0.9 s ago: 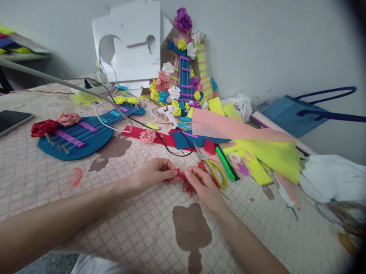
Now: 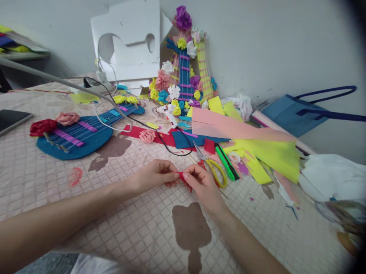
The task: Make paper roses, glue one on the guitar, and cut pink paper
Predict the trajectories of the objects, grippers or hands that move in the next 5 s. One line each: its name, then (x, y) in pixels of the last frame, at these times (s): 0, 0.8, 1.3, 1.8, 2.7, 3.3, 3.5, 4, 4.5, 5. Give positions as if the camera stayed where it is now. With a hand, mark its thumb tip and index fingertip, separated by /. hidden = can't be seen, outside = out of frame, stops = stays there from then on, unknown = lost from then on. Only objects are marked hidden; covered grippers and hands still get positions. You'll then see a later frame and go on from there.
small red paper piece: (181, 177) (177, 177) (174, 179) (172, 166) (182, 171) (179, 168) (178, 168) (177, 171) (175, 171) (172, 173)
left hand: (182, 175)/(177, 179) (183, 182)/(176, 183) (182, 183)/(176, 186) (178, 168)/(172, 175) (181, 177)/(178, 179) (184, 174)/(178, 181) (183, 174)/(176, 180) (180, 166)/(174, 170) (178, 166)/(174, 171) (177, 167)/(171, 171)
right hand: (184, 173)/(185, 179) (180, 175)/(182, 181) (177, 177)/(180, 183) (176, 164)/(176, 173) (184, 166)/(184, 176) (182, 166)/(182, 174) (179, 167)/(180, 173) (176, 172)/(179, 177) (181, 166)/(180, 178) (175, 173)/(180, 180)

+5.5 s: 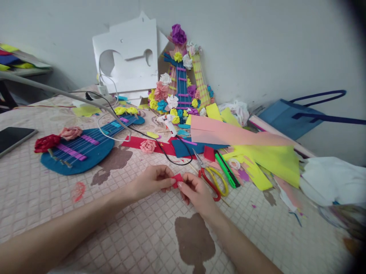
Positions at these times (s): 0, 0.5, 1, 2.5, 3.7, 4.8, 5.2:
red and yellow handled scissors: (208, 174) (204, 173) (206, 173) (189, 183) (195, 178) (184, 185) (184, 185)
small red paper piece: (177, 180) (174, 156) (171, 161) (165, 152) (164, 153) (160, 150) (160, 149)
left hand: (178, 182)/(173, 184) (176, 154)/(170, 159) (173, 158)/(168, 161) (169, 152)/(165, 157) (169, 153)/(164, 158) (164, 149)/(157, 155) (164, 148)/(158, 154)
right hand: (176, 184)/(181, 190) (205, 172)/(211, 170) (208, 178)/(215, 179) (178, 184)/(178, 187) (182, 178)/(181, 177) (174, 191)/(178, 193) (176, 191)/(180, 194)

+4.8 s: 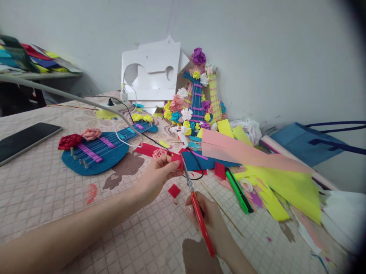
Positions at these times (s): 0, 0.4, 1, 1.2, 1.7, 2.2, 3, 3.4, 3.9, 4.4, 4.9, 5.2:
red and yellow handled scissors: (196, 202) (196, 202) (197, 202) (196, 202) (196, 202) (196, 202) (199, 202) (199, 202) (199, 201) (200, 202) (201, 198) (214, 190)
small red paper piece: (178, 162) (178, 162) (178, 161) (178, 161) (178, 160) (178, 159) (179, 162) (179, 162) (179, 162) (179, 163) (180, 164) (192, 185)
left hand: (182, 162)/(174, 167) (182, 162)/(175, 166) (181, 160)/(175, 164) (181, 160)/(175, 164) (180, 158)/(174, 163) (181, 157)/(176, 163) (182, 160)/(177, 164) (182, 160)/(176, 164) (182, 161)/(176, 164) (182, 162)/(176, 164) (184, 165)/(177, 168) (194, 183)/(187, 187)
right hand: (186, 207)/(190, 211) (188, 208)/(192, 211) (188, 208)/(190, 210) (189, 208)/(191, 211) (187, 208)/(190, 211) (187, 208)/(192, 212) (189, 205)/(191, 210) (189, 206)/(191, 211) (189, 206)/(191, 212) (190, 206)/(193, 212) (192, 202)/(193, 208) (191, 195)/(197, 189)

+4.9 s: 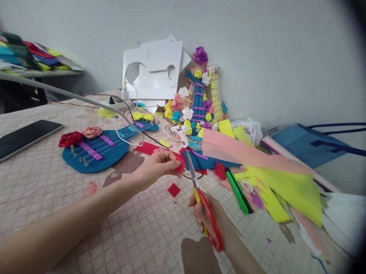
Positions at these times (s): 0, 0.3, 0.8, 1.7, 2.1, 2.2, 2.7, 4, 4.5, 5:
red and yellow handled scissors: (200, 198) (214, 190) (214, 189) (213, 192) (214, 191) (214, 191) (216, 190) hidden (196, 200) (196, 200)
small red paper piece: (180, 164) (191, 185) (191, 186) (192, 191) (191, 190) (191, 197) (190, 187) (180, 161) stops
left hand: (184, 164)/(177, 167) (194, 183)/(187, 186) (195, 189)/(187, 190) (191, 193)/(196, 186) (195, 191)/(190, 190) (196, 198)/(193, 193) (195, 187)/(186, 191) (184, 163)/(176, 165) stops
right hand: (191, 201)/(192, 207) (191, 195)/(196, 189) (194, 193)/(196, 188) (198, 198)/(197, 191) (197, 192)/(198, 187) (195, 194)/(197, 188) (197, 190)/(200, 187) unknown

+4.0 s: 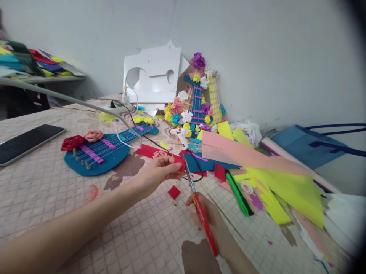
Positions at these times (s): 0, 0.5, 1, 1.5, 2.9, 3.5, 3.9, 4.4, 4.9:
red and yellow handled scissors: hidden (196, 202) (196, 202) (197, 202) (198, 203) (199, 200) (210, 194) (210, 193) (204, 197)
small red paper piece: (180, 164) (179, 164) (180, 163) (179, 164) (176, 164) (179, 168) (190, 189) (187, 180) (180, 162)
left hand: (184, 165)/(176, 168) (184, 165)/(177, 168) (184, 163)/(177, 167) (182, 161)/(177, 166) (180, 162)/(175, 164) (183, 167)/(178, 170) (192, 185)/(187, 190) (189, 179)/(184, 183) (182, 161)/(173, 165)

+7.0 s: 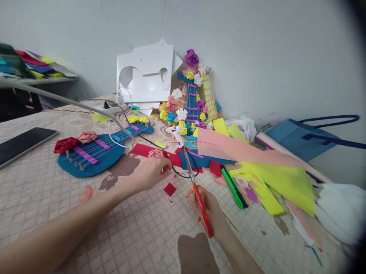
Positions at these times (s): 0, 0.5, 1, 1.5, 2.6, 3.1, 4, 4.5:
red and yellow handled scissors: (197, 193) (199, 191) (214, 181) (214, 179) (219, 179) stops
small red paper square: (170, 190) (175, 185) (178, 181) (181, 184) (189, 192) (189, 187) (185, 184) (186, 187)
left hand: (169, 171)/(171, 172) (176, 183)/(173, 183) (181, 180)/(177, 178) (185, 183)/(180, 181) (178, 197)/(185, 198) (189, 189)/(185, 180) (189, 189)/(182, 191) (188, 188)/(181, 190)
right hand: (186, 195)/(192, 202) (189, 193)/(194, 198) (214, 186)/(220, 182) (214, 181)/(215, 180) (195, 188)/(191, 185) (190, 187)/(191, 184) (187, 187)/(187, 191) (191, 187)/(190, 192)

